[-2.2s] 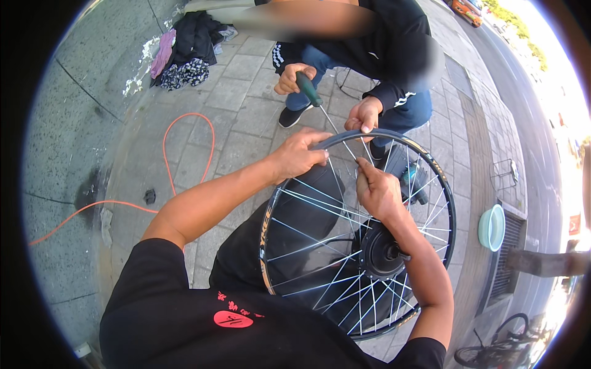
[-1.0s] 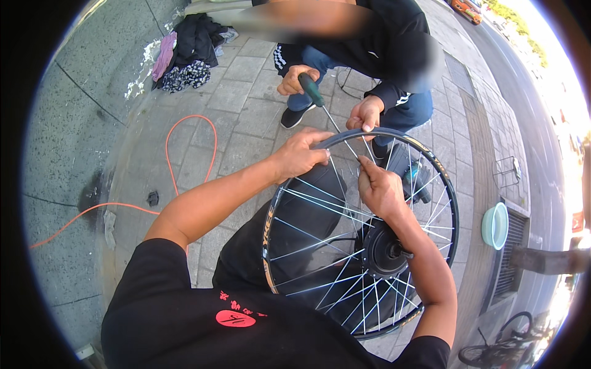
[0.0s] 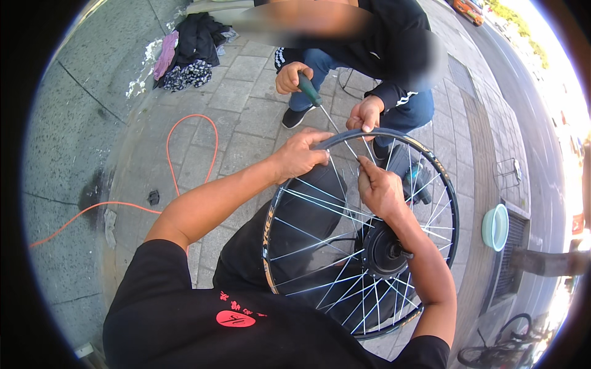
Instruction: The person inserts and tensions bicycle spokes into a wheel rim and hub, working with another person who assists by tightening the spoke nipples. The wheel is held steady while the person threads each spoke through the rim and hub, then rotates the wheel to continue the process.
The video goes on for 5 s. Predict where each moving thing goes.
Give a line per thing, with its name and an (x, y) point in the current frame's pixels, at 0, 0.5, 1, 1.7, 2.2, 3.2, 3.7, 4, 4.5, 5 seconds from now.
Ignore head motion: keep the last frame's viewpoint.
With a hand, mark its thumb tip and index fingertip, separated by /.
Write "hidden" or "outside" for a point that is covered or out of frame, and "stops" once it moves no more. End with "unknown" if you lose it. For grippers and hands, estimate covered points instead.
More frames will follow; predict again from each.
bunch of loose silver spokes: (325, 204) (325, 204) (325, 204) (325, 204) (325, 204) (325, 204) (325, 204) (325, 204) (381, 163) (416, 227)
left hand: (328, 155)/(335, 141) (328, 158)/(337, 142) (327, 157)/(335, 141) (331, 150)/(336, 138) (329, 148)/(332, 135) (287, 200)/(287, 197) (341, 138)/(335, 137) (339, 148)/(333, 141) (329, 119)/(324, 109) (386, 196)/(373, 200)

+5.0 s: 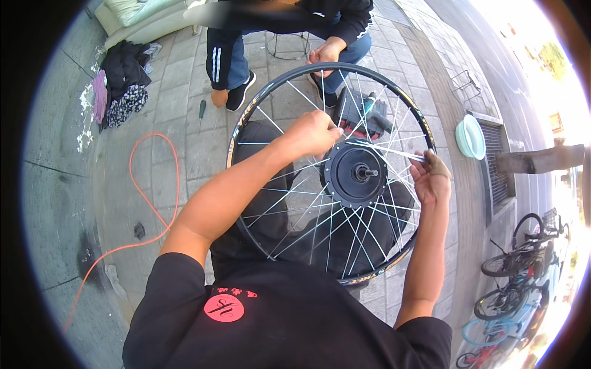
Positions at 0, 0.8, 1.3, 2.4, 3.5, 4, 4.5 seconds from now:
bunch of loose silver spokes: (379, 149) (375, 161) (378, 157) (292, 109) (287, 143) stops
single silver spoke: hidden hidden hidden (371, 106) (390, 109) (401, 103) (386, 126)
left hand: (339, 131)/(329, 140) (334, 124)/(331, 133) (336, 136)/(333, 136) (322, 118)/(320, 123) (281, 142)/(292, 144) (284, 151)/(294, 154) (286, 155)/(297, 158)
right hand: (430, 151)/(422, 151) (413, 194)/(408, 180) (417, 177)/(413, 176) (392, 73)/(389, 66) (387, 104)/(387, 117) (394, 101)/(390, 110) (391, 115)/(386, 124)

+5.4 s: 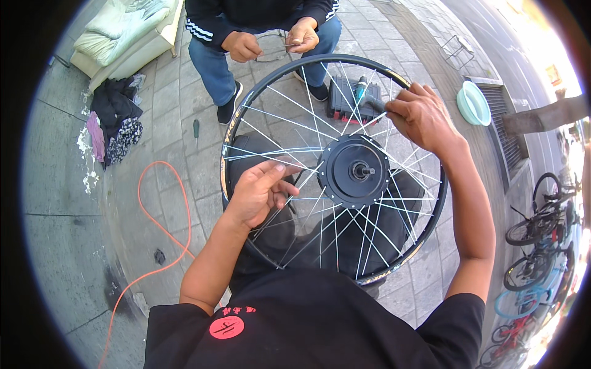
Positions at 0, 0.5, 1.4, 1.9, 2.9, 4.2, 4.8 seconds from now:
bunch of loose silver spokes: (273, 153) (273, 154) (271, 154) (266, 154) (275, 130) (267, 144) (267, 148)
single silver spoke: (374, 120) (386, 154) (378, 157) (384, 155) (390, 160) (378, 143) (362, 145)
left hand: (279, 166)/(290, 166) (282, 167)/(292, 167) (283, 167)/(294, 169) (300, 155)/(306, 139) (299, 133)/(306, 125) (303, 126)/(306, 116) (319, 123)/(322, 116)
right hand: (391, 119)/(391, 112) (407, 164)/(406, 161) (404, 175)/(401, 175) (413, 175)/(409, 175) (415, 183)/(411, 180) (402, 152)/(405, 148) (389, 158)/(394, 159)

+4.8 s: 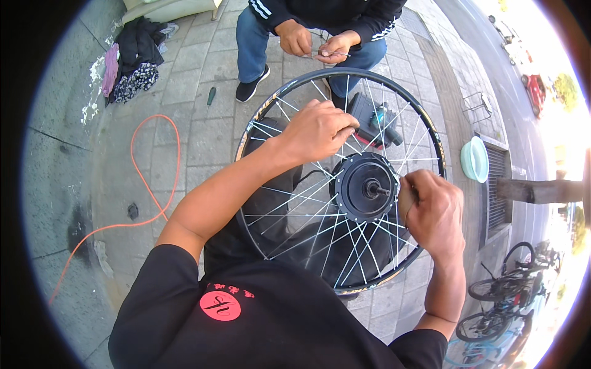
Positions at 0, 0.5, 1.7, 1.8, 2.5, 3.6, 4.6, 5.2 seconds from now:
bunch of loose silver spokes: (291, 138) (295, 139) (295, 139) (295, 139) (317, 147) stops
single silver spoke: (388, 167) (391, 171) (398, 175) (397, 175) (378, 160) (396, 174) (417, 180) (417, 180)
left hand: (349, 133)/(354, 127) (360, 127)/(363, 125) (355, 131)/(357, 126) (355, 131)/(358, 126) (356, 140)/(362, 142) (354, 149)/(363, 145) (364, 150)/(373, 146) (364, 150)/(373, 146)
right hand: (407, 186)/(411, 188) (405, 191)/(408, 189) (410, 198)/(411, 189) (409, 198)/(411, 189) (389, 176)/(389, 169) (410, 195)/(412, 189) (439, 200)/(444, 194) (438, 202)/(443, 197)

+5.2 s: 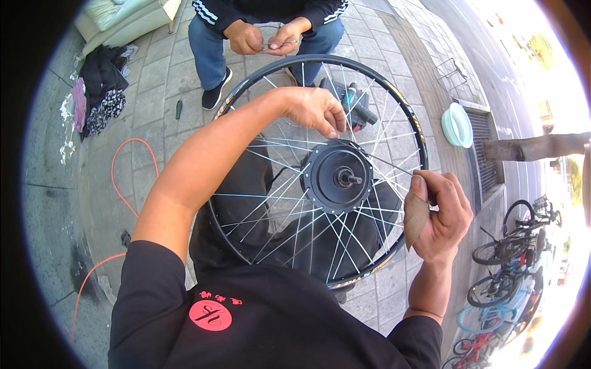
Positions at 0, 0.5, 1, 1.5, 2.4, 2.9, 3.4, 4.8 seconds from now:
single silver spoke: (385, 161) (370, 167) (368, 162) (363, 161) (349, 150) (342, 150) (339, 152) (341, 146)
single silver spoke: hidden hidden hidden hidden hidden (254, 60) (315, 123) (319, 130)
left hand: (330, 138)/(340, 131) (330, 132)/(337, 125) (326, 133)/(331, 126) (321, 128)/(325, 127) (323, 115)/(327, 112) (256, 51)/(262, 53) (301, 125)/(313, 124) (313, 127)/(324, 130)
right hand: (413, 181)/(418, 175) (388, 191)/(389, 186) (382, 187)/(385, 184) (379, 184)/(381, 179) (360, 160)/(360, 158) (351, 151)/(355, 151) (348, 155)/(353, 157) (350, 150)/(350, 148)

